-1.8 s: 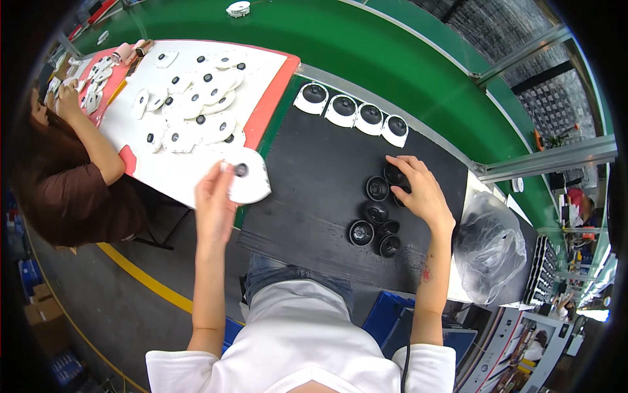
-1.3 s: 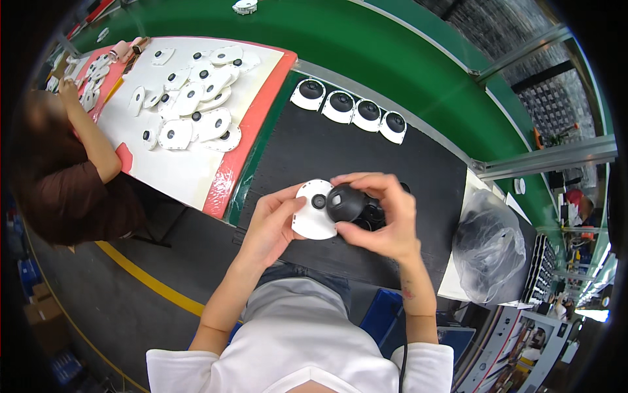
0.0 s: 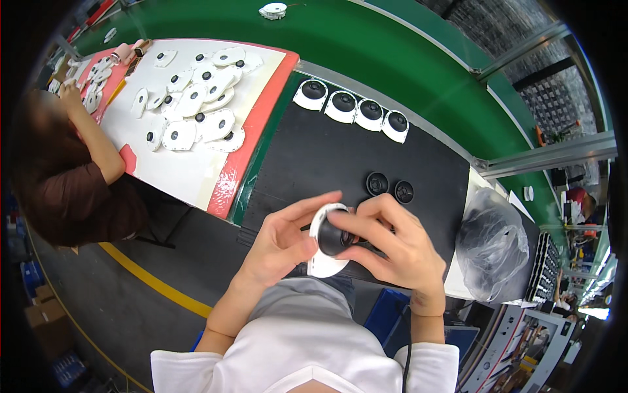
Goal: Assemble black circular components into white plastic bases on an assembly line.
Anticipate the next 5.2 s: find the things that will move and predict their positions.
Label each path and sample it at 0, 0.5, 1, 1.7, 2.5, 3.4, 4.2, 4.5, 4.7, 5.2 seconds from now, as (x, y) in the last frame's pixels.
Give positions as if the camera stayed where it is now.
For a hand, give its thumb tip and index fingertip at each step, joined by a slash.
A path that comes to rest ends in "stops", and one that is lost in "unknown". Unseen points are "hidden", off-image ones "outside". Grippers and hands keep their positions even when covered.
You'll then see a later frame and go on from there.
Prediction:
white plastic base: (326, 241) (325, 237) (326, 232) (417, 139) stops
black plastic dome: (335, 233) (334, 228) (334, 223) (418, 134) stops
white plastic base: (179, 136) (179, 136) (179, 136) (175, 131) (299, 200) (332, 241) (331, 259) (340, 257) (345, 246) (339, 236)
black plastic dome: (403, 192) (403, 192) (403, 192) (403, 192) (397, 185) (341, 238) (342, 258) (350, 253) (350, 243) (345, 231)
left hand: (318, 242)/(328, 191) (320, 246)/(327, 191) (323, 237)/(327, 190) (191, 121)/(166, 128) (302, 211)/(299, 184) (306, 241)/(347, 216) (313, 244)/(349, 245) (327, 259)/(354, 233) (331, 253)/(350, 220) (336, 255)/(343, 211)
right hand: (329, 260)/(355, 236) (343, 245)/(360, 224) (329, 264)/(331, 200) (410, 157)/(422, 135) (382, 198)/(401, 172) (341, 273)/(340, 225) (346, 296)/(336, 255) (350, 283)/(357, 239) (341, 276)/(364, 249) (348, 257)/(357, 217)

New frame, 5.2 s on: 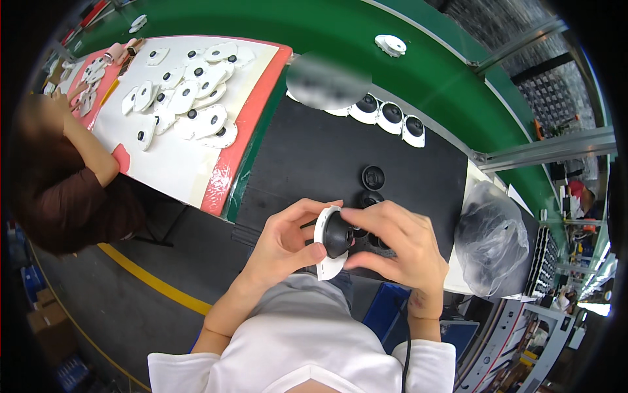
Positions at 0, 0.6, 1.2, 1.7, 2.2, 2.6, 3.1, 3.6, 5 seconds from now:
white plastic base: (329, 244) (336, 234) (345, 227) (437, 155) (433, 146) stops
black plastic dome: (338, 235) (350, 226) (355, 219) (442, 151) (435, 141) stops
white plastic base: (209, 121) (209, 121) (209, 121) (209, 121) (209, 121) (203, 119) (315, 208) (319, 240) (318, 285)
black plastic dome: (373, 178) (373, 178) (373, 178) (373, 178) (373, 178) (372, 179) (319, 194) (328, 232) (341, 279)
left hand: (331, 255)/(339, 208) (341, 251)/(341, 202) (344, 238)/(344, 200) (329, 208)/(332, 185) (214, 154)/(206, 138) (205, 129)/(205, 111) (303, 207)/(313, 170) (304, 235)/(336, 195) (301, 261)/(354, 253)
right hand: (344, 256)/(353, 215) (342, 256)/(346, 197) (344, 248)/(352, 198) (428, 164)/(451, 143) (426, 155)/(442, 130) (357, 186)/(372, 164) (318, 218)/(325, 174) (334, 251)/(336, 206) (344, 309)/(336, 267)

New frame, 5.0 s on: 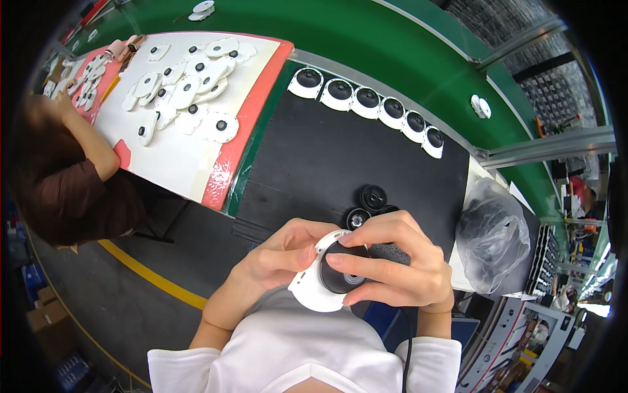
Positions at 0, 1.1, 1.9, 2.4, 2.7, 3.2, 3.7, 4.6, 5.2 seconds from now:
white plastic base: (320, 275) (348, 254) (353, 237) (451, 162) (453, 154) stops
black plastic dome: (343, 267) (364, 248) (366, 228) (454, 159) (455, 149) stops
white plastic base: (221, 128) (221, 128) (221, 128) (221, 128) (224, 128) (314, 184) (342, 213) (331, 273) (339, 238)
black plastic dome: (372, 197) (372, 197) (372, 197) (372, 197) (372, 197) (372, 195) (350, 199) (350, 263) (352, 229)
left hand: (302, 253)/(356, 246) (344, 281)/(354, 205) (350, 257)/(349, 188) (209, 142)/(217, 116) (214, 133)/(218, 117) (308, 180)/(310, 165) (331, 211)/(342, 181) (313, 245)/(362, 240) (337, 254)/(346, 194)
right hand: (346, 303)/(338, 259) (351, 276)/(371, 243) (352, 266)/(369, 190) (441, 173)/(457, 146) (445, 168)/(458, 145) (365, 209)/(370, 180) (339, 226)/(352, 176) (363, 292)/(348, 251) (357, 247)/(364, 210)

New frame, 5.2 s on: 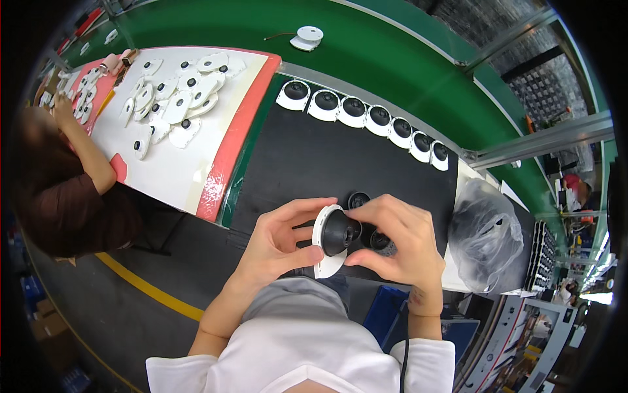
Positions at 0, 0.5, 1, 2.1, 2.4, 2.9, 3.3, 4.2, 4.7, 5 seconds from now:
white plastic base: (327, 242) (330, 239) (333, 236) (458, 166) (455, 161) (459, 165) (453, 162) stops
black plastic dome: (339, 233) (343, 231) (349, 230) (460, 162) (456, 157) (461, 162) (455, 159) stops
white plastic base: (141, 142) (141, 142) (141, 142) (141, 142) (141, 142) (141, 142) (141, 142) (142, 142) (153, 161) (255, 197)
black plastic dome: (359, 201) (359, 201) (359, 201) (359, 201) (359, 201) (359, 201) (359, 201) (359, 201) (360, 198) (321, 214)
left hand: (326, 257)/(332, 200) (333, 259)/(333, 198) (335, 249)/(327, 200) (294, 213)/(294, 187) (167, 155)/(153, 142) (152, 149)/(130, 143) (150, 153)/(133, 143) (151, 153)/(135, 139) (173, 157)/(150, 147) (233, 176)/(266, 172)
right hand: (345, 250)/(350, 215) (341, 252)/(352, 222) (337, 265)/(339, 200) (450, 175)/(461, 150) (445, 167)/(457, 148) (452, 172)/(464, 151) (446, 170)/(460, 151) (438, 164)/(459, 145) (350, 198)/(357, 179) (316, 242)/(332, 199)

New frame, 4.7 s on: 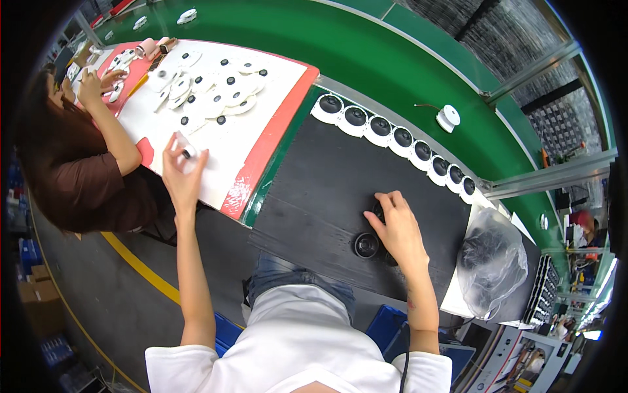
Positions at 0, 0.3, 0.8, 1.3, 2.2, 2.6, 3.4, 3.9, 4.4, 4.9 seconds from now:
white plastic base: (185, 150) (289, 199) (331, 216) (342, 244) (352, 258) (356, 255) (315, 189) (317, 149) (317, 128) (317, 128)
black plastic dome: (381, 213) (351, 223) (356, 224) (352, 239) (360, 253) (364, 248) (316, 182) (316, 145) (321, 122) (321, 122)
left hand: (201, 151)/(180, 138) (265, 177)/(295, 178) (316, 204)/(342, 201) (327, 232)/(357, 215) (339, 255)/(367, 226) (352, 258)/(364, 215) (301, 176)/(304, 164) (319, 159)/(302, 131) (267, 101)/(249, 81) (214, 96)/(194, 76)
right hand: (370, 213)/(378, 196) (338, 249)/(358, 211) (345, 243)/(362, 211) (347, 265)/(353, 223) (354, 280)/(365, 254) (355, 265)/(371, 242) (371, 256)/(381, 233) (361, 258)/(363, 228) (364, 258)/(366, 228) (364, 251)/(368, 220)

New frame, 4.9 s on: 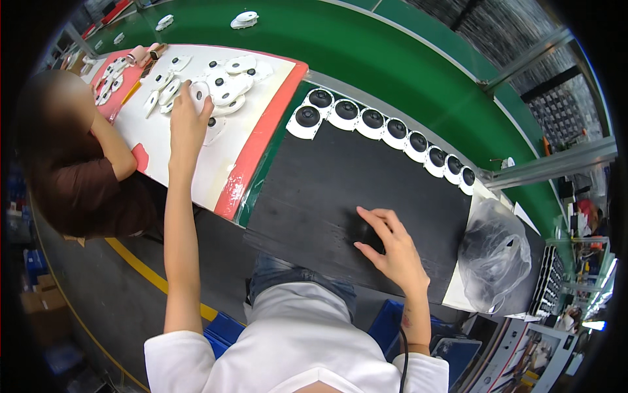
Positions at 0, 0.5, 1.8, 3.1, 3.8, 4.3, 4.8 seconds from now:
white plastic base: (199, 97) (337, 232) (329, 274) (342, 268) (329, 274) (323, 306) (343, 263)
black plastic dome: (369, 234) (352, 221) (350, 259) (363, 257) (347, 269) (340, 303) (355, 256)
left hand: (206, 96)/(186, 78) (322, 216)/(353, 199) (320, 239)/(359, 243) (332, 271)/(353, 224) (323, 243)/(356, 247) (333, 257)/(357, 288) (331, 255)/(359, 233)
right hand: (361, 247)/(363, 215) (351, 238)/(363, 204) (353, 284)/(353, 242) (351, 283)/(369, 240) (346, 294)/(348, 255) (364, 319)/(349, 302) (357, 281)/(361, 247)

